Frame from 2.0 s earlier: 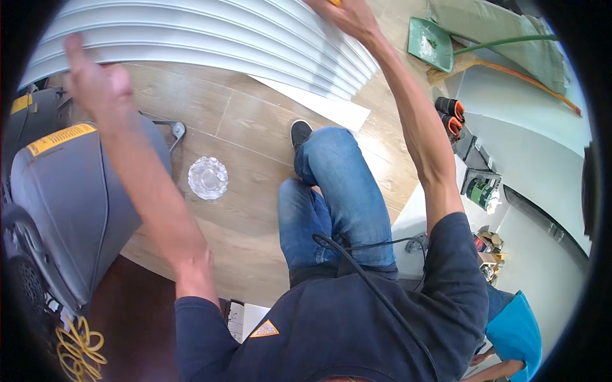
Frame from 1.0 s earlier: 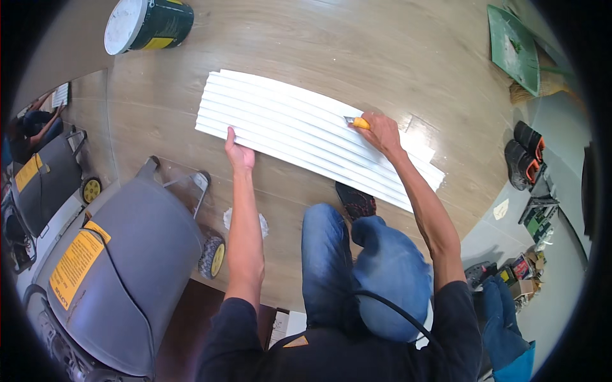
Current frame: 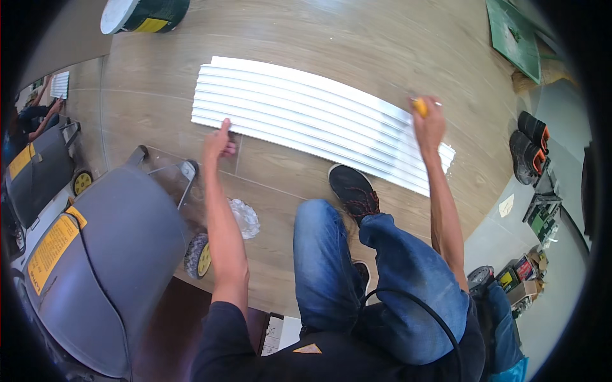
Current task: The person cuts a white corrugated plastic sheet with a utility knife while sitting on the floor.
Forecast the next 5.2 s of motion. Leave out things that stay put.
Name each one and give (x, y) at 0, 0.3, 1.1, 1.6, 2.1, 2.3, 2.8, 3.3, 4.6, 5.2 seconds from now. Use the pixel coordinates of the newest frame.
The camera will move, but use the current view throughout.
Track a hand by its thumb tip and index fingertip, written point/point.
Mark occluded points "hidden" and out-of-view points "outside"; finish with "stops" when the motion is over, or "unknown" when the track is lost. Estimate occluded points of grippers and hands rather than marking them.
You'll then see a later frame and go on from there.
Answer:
white corrugated plastic sheet: (320, 117) (334, 122) (324, 122) (322, 115) (330, 123) (332, 123) (322, 116) (324, 113) (332, 122) (328, 114)
yellow utility knife: (420, 107) (467, 159) (457, 157) (462, 163) stops
left hand: (227, 120)/(230, 138) (203, 90)/(181, 91) (204, 90)/(188, 86) (212, 89)/(194, 84) (210, 87)/(194, 82) (211, 85)/(195, 80) (212, 87)/(199, 81) (212, 86)/(199, 78) stops
right hand: (413, 103)/(418, 98) (459, 151)/(460, 151) (449, 148)/(450, 147) (455, 151)/(455, 150) stops

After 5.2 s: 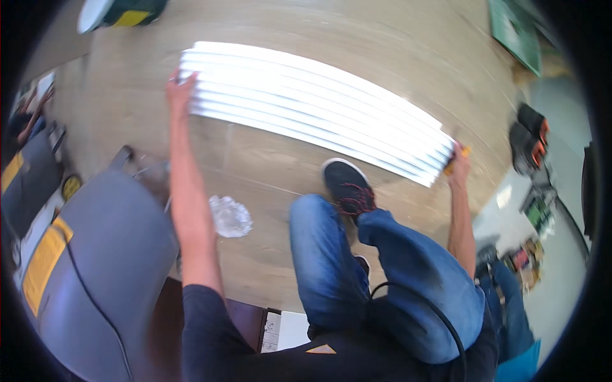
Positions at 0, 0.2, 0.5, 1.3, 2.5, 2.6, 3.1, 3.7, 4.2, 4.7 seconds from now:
white corrugated plastic sheet: (322, 103) (318, 102) (317, 100) (307, 99) (293, 96) (292, 96) (294, 100) (325, 105) (328, 111) (336, 110)
yellow utility knife: (462, 155) (463, 156) (464, 155) (254, 27) (215, 30) (214, 31) (209, 41) (458, 75) (458, 148) (457, 147)
left hand: (197, 72)/(182, 67) (200, 72)/(187, 65) (198, 71)/(186, 64) (206, 71)/(191, 65) (205, 69)/(189, 64) (204, 70)/(188, 64) (200, 77)/(188, 69) (193, 70)/(179, 64) (409, 98)/(412, 95) (414, 104)/(415, 104)
right hand: (454, 143)/(453, 142) (458, 145)/(456, 143) (458, 143)/(456, 142) (249, 32)/(250, 29) (216, 38)/(216, 38) (216, 38)/(216, 38) (213, 48)/(209, 38) (445, 74)/(445, 73) (449, 143)/(450, 143) (449, 142)/(450, 140)

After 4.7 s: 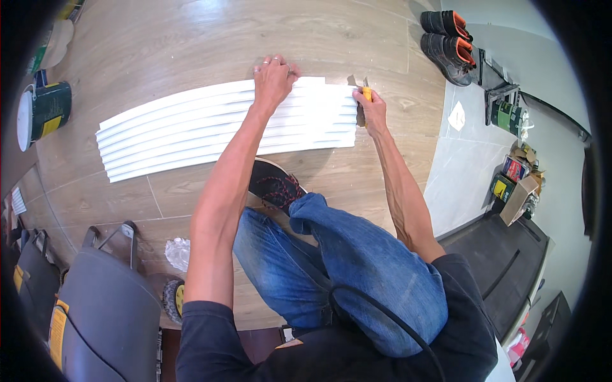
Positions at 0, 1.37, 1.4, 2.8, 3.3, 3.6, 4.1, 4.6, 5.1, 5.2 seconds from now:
white corrugated plastic sheet: (225, 122) (211, 125) (211, 124) (198, 130) (195, 134) (193, 136) (191, 133) (190, 129) stops
yellow utility knife: (366, 93) (373, 91) (374, 90) (176, 104) (139, 109) (121, 120) (108, 122) (105, 124) (118, 117) (127, 113)
left hand: (293, 76)/(295, 76) (189, 121)/(145, 122) stops
right hand: (354, 92)/(356, 90) (360, 90)/(362, 88) (360, 90)/(362, 88) (178, 106)/(173, 98) (143, 107)/(141, 106) (131, 118)/(124, 110) (117, 119)/(109, 115) (112, 118)/(107, 120) (126, 112)/(120, 113) (134, 107)/(128, 108)

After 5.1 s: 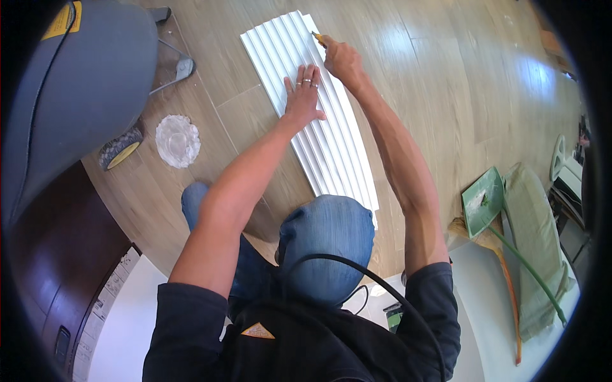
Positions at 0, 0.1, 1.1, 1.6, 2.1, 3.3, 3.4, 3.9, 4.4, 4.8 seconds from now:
white corrugated plastic sheet: (318, 115) (317, 114) (321, 132) (320, 138) (319, 141) (319, 119) stops
yellow utility knife: (320, 39) (326, 49) (367, 173) (372, 200) (373, 209) (319, 31) (317, 24) (314, 22) (313, 23) (327, 52)
right hand: (328, 50)/(324, 39) (334, 60)/(330, 49) (373, 194)/(374, 175) (376, 219)/(378, 202) (377, 228)/(379, 212) (327, 48)/(326, 32) (323, 38)/(322, 24) (323, 35)/(318, 22) (315, 31)/(316, 29) (334, 64)/(330, 53)

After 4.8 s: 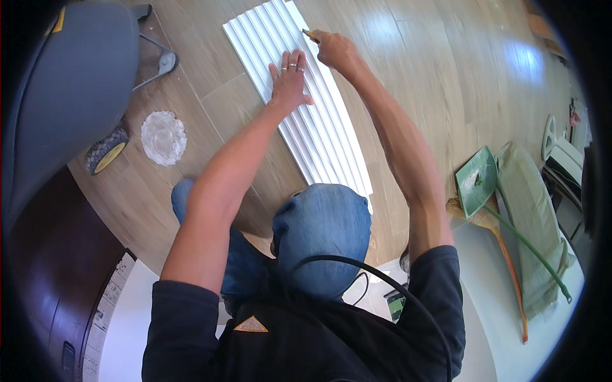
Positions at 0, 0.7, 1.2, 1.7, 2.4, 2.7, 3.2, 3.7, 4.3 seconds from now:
white corrugated plastic sheet: (308, 100) (309, 107) (311, 117) (313, 120) (308, 114) (313, 107) (306, 104) stops
yellow utility knife: (312, 36) (345, 111) (361, 160) (369, 192) (381, 213) (349, 104) (299, 8) (298, 9) (288, 3)
right hand: (319, 49)/(315, 38) (359, 130)/(351, 111) (370, 181)/(368, 162) (375, 211)/(375, 193) (383, 231)/(385, 213) (356, 130)/(357, 106) (310, 22)/(304, 8) (308, 20)/(300, 7) (297, 9)/(296, 12)

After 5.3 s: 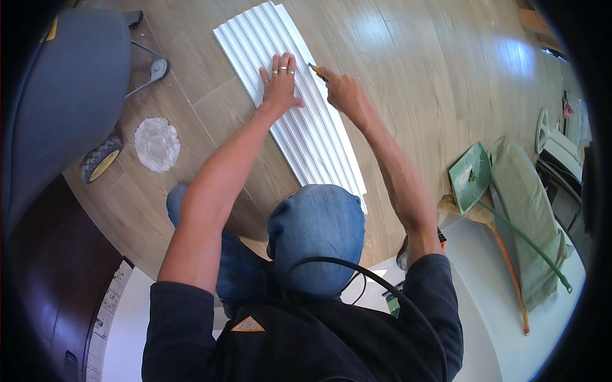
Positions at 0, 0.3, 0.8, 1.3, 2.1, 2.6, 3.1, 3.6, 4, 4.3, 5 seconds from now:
white corrugated plastic sheet: (301, 105) (301, 108) (300, 112) (304, 118) (294, 117) (298, 112) (291, 119) (296, 105) stops
yellow utility knife: (318, 72) (334, 105) (351, 150) (364, 192) (366, 187) (386, 175) (358, 180) (317, 56) (291, 13) (289, 10) (285, 10)
left hand: (301, 103)/(291, 56) (301, 102)/(292, 55) (300, 100)/(291, 55) (298, 100)/(288, 55) (287, 104)/(280, 63) (291, 104)/(279, 56) (287, 109)/(275, 62) (300, 104)/(289, 55) (302, 105)/(291, 57) stops
right hand: (331, 87)/(321, 71) (345, 122)/(338, 104) (362, 171)/(357, 151) (373, 210)/(370, 192) (371, 205)/(371, 191) (379, 192)/(392, 175) (356, 196)/(365, 178) (324, 74)/(325, 53) (300, 25)/(297, 12) (296, 20)/(291, 9) (294, 19)/(289, 9)

